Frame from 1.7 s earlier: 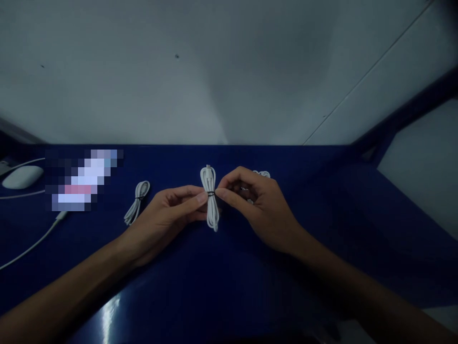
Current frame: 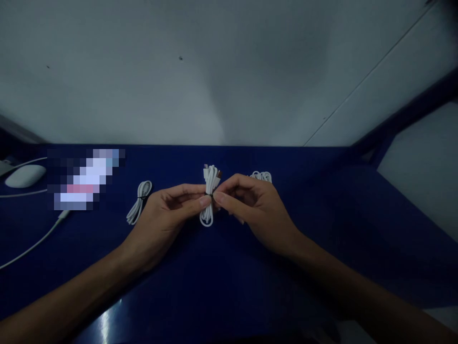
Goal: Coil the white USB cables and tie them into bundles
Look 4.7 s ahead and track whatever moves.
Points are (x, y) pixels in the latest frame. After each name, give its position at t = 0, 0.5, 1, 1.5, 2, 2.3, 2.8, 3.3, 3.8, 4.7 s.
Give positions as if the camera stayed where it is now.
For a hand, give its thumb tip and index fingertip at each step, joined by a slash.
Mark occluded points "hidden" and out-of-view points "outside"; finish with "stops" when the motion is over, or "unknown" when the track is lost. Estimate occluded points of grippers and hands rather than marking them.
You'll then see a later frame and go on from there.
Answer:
white USB cable bundle: (210, 195) (212, 198) (215, 205) (217, 201) (212, 209) (206, 204) (208, 199) (209, 196) (205, 190) (203, 196)
left hand: (210, 201)/(214, 187) (208, 198)/(223, 195) (209, 201)/(216, 238) (209, 199)/(225, 229) (219, 206)/(220, 190) (203, 190)/(208, 180) (202, 188)/(208, 176) (209, 200)/(215, 197) (205, 194)/(214, 183) (207, 197)/(215, 190)
right hand: (211, 196)/(214, 200) (208, 205)/(218, 195) (212, 219)/(206, 207) (206, 210)/(212, 202) (200, 218)/(209, 215) (202, 216)/(201, 213) (204, 205)/(205, 211) (205, 211)/(213, 203) (207, 199)/(207, 210) (204, 209)/(200, 217)

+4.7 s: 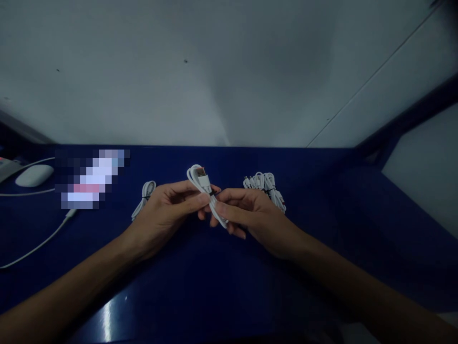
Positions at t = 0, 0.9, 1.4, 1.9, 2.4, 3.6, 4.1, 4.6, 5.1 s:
white USB cable bundle: (209, 195) (206, 195) (209, 193) (210, 196) (211, 198) (289, 174) (294, 185) (271, 189) (268, 192)
left hand: (213, 196)/(220, 189) (211, 195)/(218, 194) (213, 194)/(216, 201) (214, 198)/(219, 197) (214, 197)/(219, 191) (208, 194)/(217, 180) (218, 206)/(221, 187) (212, 202)/(213, 188) (197, 189)/(197, 184)
right hand: (211, 207)/(205, 216) (208, 211)/(205, 215) (207, 212)/(220, 210) (214, 207)/(223, 212) (215, 208)/(224, 213) (283, 176)/(296, 184) (290, 186)/(295, 193) (268, 183)/(282, 199) (267, 189)/(278, 200)

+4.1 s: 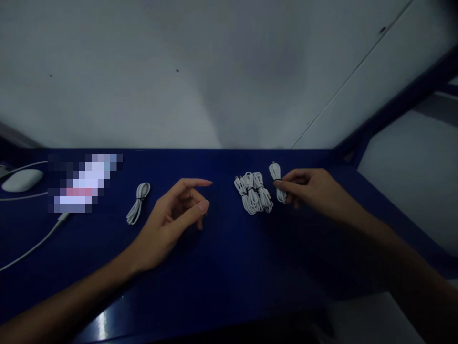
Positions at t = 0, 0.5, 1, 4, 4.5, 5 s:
white USB cable bundle: (278, 183) (257, 187) (255, 190) stops
white USB cable bundle: (139, 203) (139, 203) (139, 203) (189, 201) (190, 201) (189, 193)
left hand: (209, 202)/(211, 186) (203, 199)/(205, 187) (189, 188)/(190, 184) (198, 192)/(193, 178) (200, 194)/(194, 179) (196, 188)/(198, 173)
right hand: (274, 183)/(279, 190) (254, 182)/(266, 196) (253, 187)/(263, 196) unknown

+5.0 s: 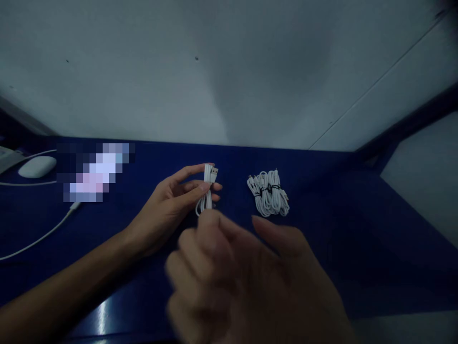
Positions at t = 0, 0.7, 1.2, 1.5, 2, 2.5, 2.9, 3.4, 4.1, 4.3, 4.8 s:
white USB cable bundle: (207, 189) (206, 194) (213, 198) (218, 197) (220, 196) (217, 196) (215, 191) (216, 186) (218, 185) (216, 185) (216, 191)
black twist tie: hidden hidden (213, 197) (216, 196) (221, 195) (224, 194) stops
left hand: (214, 185)/(214, 168) (220, 187)/(225, 174) (217, 185)/(225, 177) (220, 189)/(221, 177) (223, 194)/(229, 187) (223, 197)/(233, 192) (222, 194)/(229, 189) (224, 193)/(227, 179) (224, 196)/(222, 185) (222, 194)/(222, 181) (222, 194)/(226, 182)

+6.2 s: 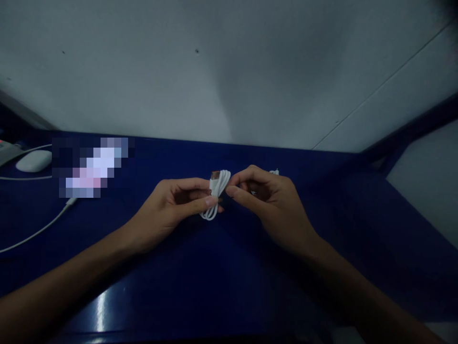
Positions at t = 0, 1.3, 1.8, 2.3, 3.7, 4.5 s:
black twist tie: (220, 200) (222, 190) (221, 199) hidden hidden (218, 198)
left hand: (220, 200)/(229, 185) (219, 199)/(216, 187) (220, 207)/(230, 192) (218, 198)/(223, 194) (220, 193)/(219, 199) (217, 190)/(209, 207)
right hand: (226, 189)/(226, 191) (227, 190)/(227, 192) (220, 203)/(226, 209) (220, 200)/(217, 203) (223, 198)/(221, 202) (225, 197)/(224, 201)

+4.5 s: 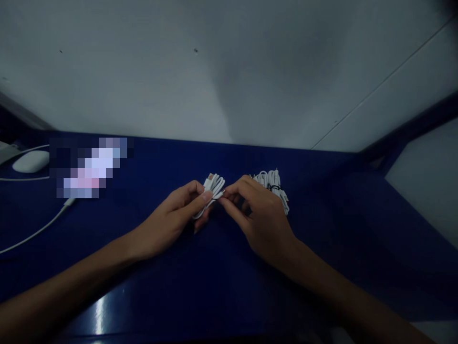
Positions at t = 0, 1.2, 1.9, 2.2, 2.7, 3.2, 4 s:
white USB cable bundle: (210, 194) (165, 173) (175, 177) (176, 177) (177, 179) (176, 180) (173, 179)
black twist tie: (217, 199) hidden hidden (209, 201) (211, 205) (212, 206) (208, 207)
left hand: (216, 191)/(207, 208) (201, 173)/(192, 197) (202, 179)/(200, 189) (202, 176)/(206, 193) (206, 179)/(206, 197) (209, 184)/(206, 195) (208, 179)/(203, 198)
right hand: (223, 198)/(222, 202) (230, 187)/(229, 190) (217, 205)/(213, 205) (217, 205)/(211, 207) (216, 208)/(212, 209) (215, 207)/(209, 210) (215, 210)/(211, 216)

